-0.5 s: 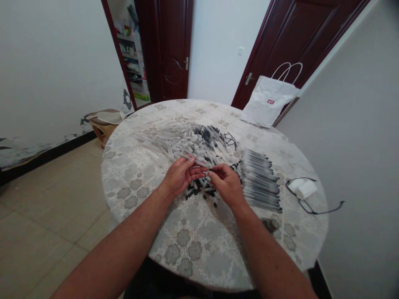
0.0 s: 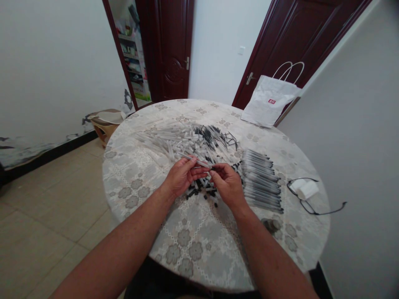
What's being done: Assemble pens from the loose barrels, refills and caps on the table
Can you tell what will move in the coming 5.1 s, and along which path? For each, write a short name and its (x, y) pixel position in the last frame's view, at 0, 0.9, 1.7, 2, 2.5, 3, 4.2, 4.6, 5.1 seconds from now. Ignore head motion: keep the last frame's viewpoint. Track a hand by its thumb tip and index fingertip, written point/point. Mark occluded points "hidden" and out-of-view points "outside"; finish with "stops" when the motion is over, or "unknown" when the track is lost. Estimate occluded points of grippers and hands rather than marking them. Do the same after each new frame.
left hand: (197, 159)/(197, 161) (199, 161)/(198, 161) (201, 163)/(201, 162) (203, 165)/(202, 164) (202, 165)/(202, 165) (202, 165)/(202, 164) (177, 168)/(179, 171) (169, 204)/(172, 191) (177, 191)/(175, 187)
right hand: (211, 173)/(212, 169) (212, 172)/(212, 169) (216, 170)/(216, 167) (217, 170)/(214, 179) (216, 171)/(213, 179) (216, 171)/(214, 177) (214, 174)/(211, 170) stops

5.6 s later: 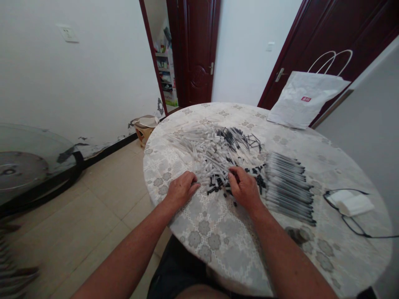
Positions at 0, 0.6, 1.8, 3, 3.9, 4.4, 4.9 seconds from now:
translucent pen barrel: (219, 165) (216, 168) (213, 170) (205, 176) (204, 177) (198, 178) (208, 169)
left hand: (197, 185)/(195, 183) (197, 186)/(196, 183) (189, 174)/(193, 172) (189, 176)/(192, 173) (192, 179)/(194, 177) (189, 173)/(189, 171) (198, 157)/(200, 161)
right hand: (231, 175)/(228, 172) (228, 178)/(226, 174) (225, 180)/(222, 175) (222, 183)/(218, 179) (219, 182)/(215, 178) (213, 187)/(210, 183) (217, 181)/(214, 178)

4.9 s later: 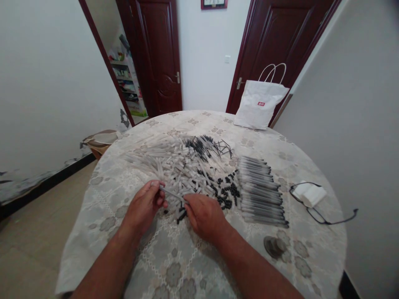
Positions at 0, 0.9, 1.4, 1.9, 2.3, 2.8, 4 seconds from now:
translucent pen barrel: (174, 194) (178, 190) (183, 194) (260, 189) (256, 183) (254, 182) hidden
left hand: (159, 182)/(163, 186) (165, 175)/(169, 182) (179, 191)/(181, 193) (180, 195)/(182, 195) (177, 192)/(178, 192) (170, 187)/(172, 189) (169, 186)/(174, 183)
right hand: (187, 207)/(183, 203) (189, 197)/(190, 200) (191, 202)/(190, 200) (270, 193)/(267, 192) (266, 188)/(262, 186) (260, 185)/(254, 183) (186, 192)/(187, 191)

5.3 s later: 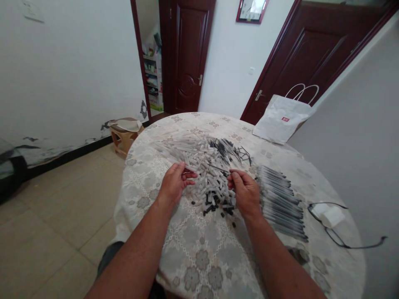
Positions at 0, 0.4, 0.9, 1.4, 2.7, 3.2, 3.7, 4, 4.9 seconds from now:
translucent pen barrel: (185, 169) (184, 167) (187, 168) (199, 178) (183, 167) (194, 176) (201, 180) (201, 180) (206, 183)
thin black ink refill: (219, 169) (212, 173) (210, 174) (209, 184) hidden hidden hidden hidden hidden
small black pen tip: hidden hidden hidden hidden (203, 214) (210, 196) (216, 188) (214, 188) (219, 190)
left hand: (187, 162)/(186, 167) (184, 161)/(184, 165) (188, 162)/(187, 167) (203, 175)/(203, 179) (181, 163)/(183, 167) (196, 172)/(194, 176) (202, 178)/(202, 178) (203, 178)/(201, 178) (209, 182)/(208, 182)
right hand: (234, 174)/(230, 172) (228, 177)/(225, 176) (226, 179)/(222, 176) (217, 187)/(216, 185) (206, 216)/(204, 216) (212, 199)/(210, 197) (216, 190)/(217, 188) (215, 191)/(216, 189) (222, 190)/(219, 198)

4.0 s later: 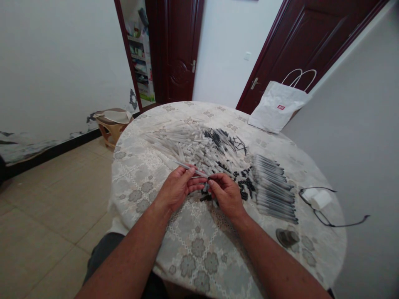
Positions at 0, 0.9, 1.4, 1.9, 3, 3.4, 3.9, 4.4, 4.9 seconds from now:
translucent pen barrel: (195, 171) (200, 174) (198, 175) (199, 176) (198, 179) (199, 178) (200, 176) (205, 175) (205, 175)
left hand: (196, 169)/(195, 169) (203, 173)/(202, 173) (202, 174)/(201, 174) (202, 175)/(201, 175) (202, 175)/(201, 177) (202, 175)/(202, 178) (198, 171)/(199, 175) (195, 168)/(193, 168) (197, 171)/(194, 170)
right hand: (210, 182)/(210, 180) (217, 180)/(213, 188) (215, 183)/(212, 192) (215, 183)/(213, 192) (215, 183)/(213, 193) (215, 184)/(214, 193) (219, 180)/(214, 193) (221, 175)/(216, 189) (218, 179)/(214, 185)

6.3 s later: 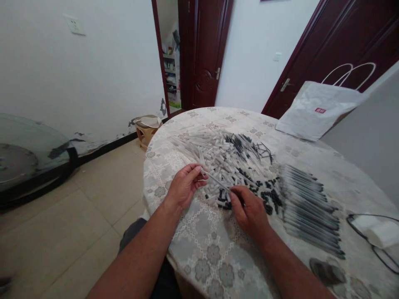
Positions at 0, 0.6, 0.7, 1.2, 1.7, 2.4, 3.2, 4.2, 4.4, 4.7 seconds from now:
translucent pen barrel: (216, 181) (215, 181) (215, 181) (216, 182) (216, 184) (219, 182) (310, 234) hidden hidden hidden
left hand: (202, 169)/(202, 169) (203, 170)/(201, 170) (202, 169)/(201, 169) (205, 170)/(204, 171) (205, 172)/(206, 173) (211, 174)/(209, 173) (220, 185)/(218, 183) (218, 184)/(215, 184) (211, 178)/(210, 178) (208, 177)/(208, 177)
right hand: (232, 196)/(229, 192) (229, 195)/(226, 191) (228, 196)/(225, 191) (229, 195)/(228, 194) (228, 193)/(232, 198) (229, 192)/(230, 196) (346, 250)/(339, 249) (256, 205)/(252, 201) (240, 189)/(238, 184) (251, 178)/(249, 178)

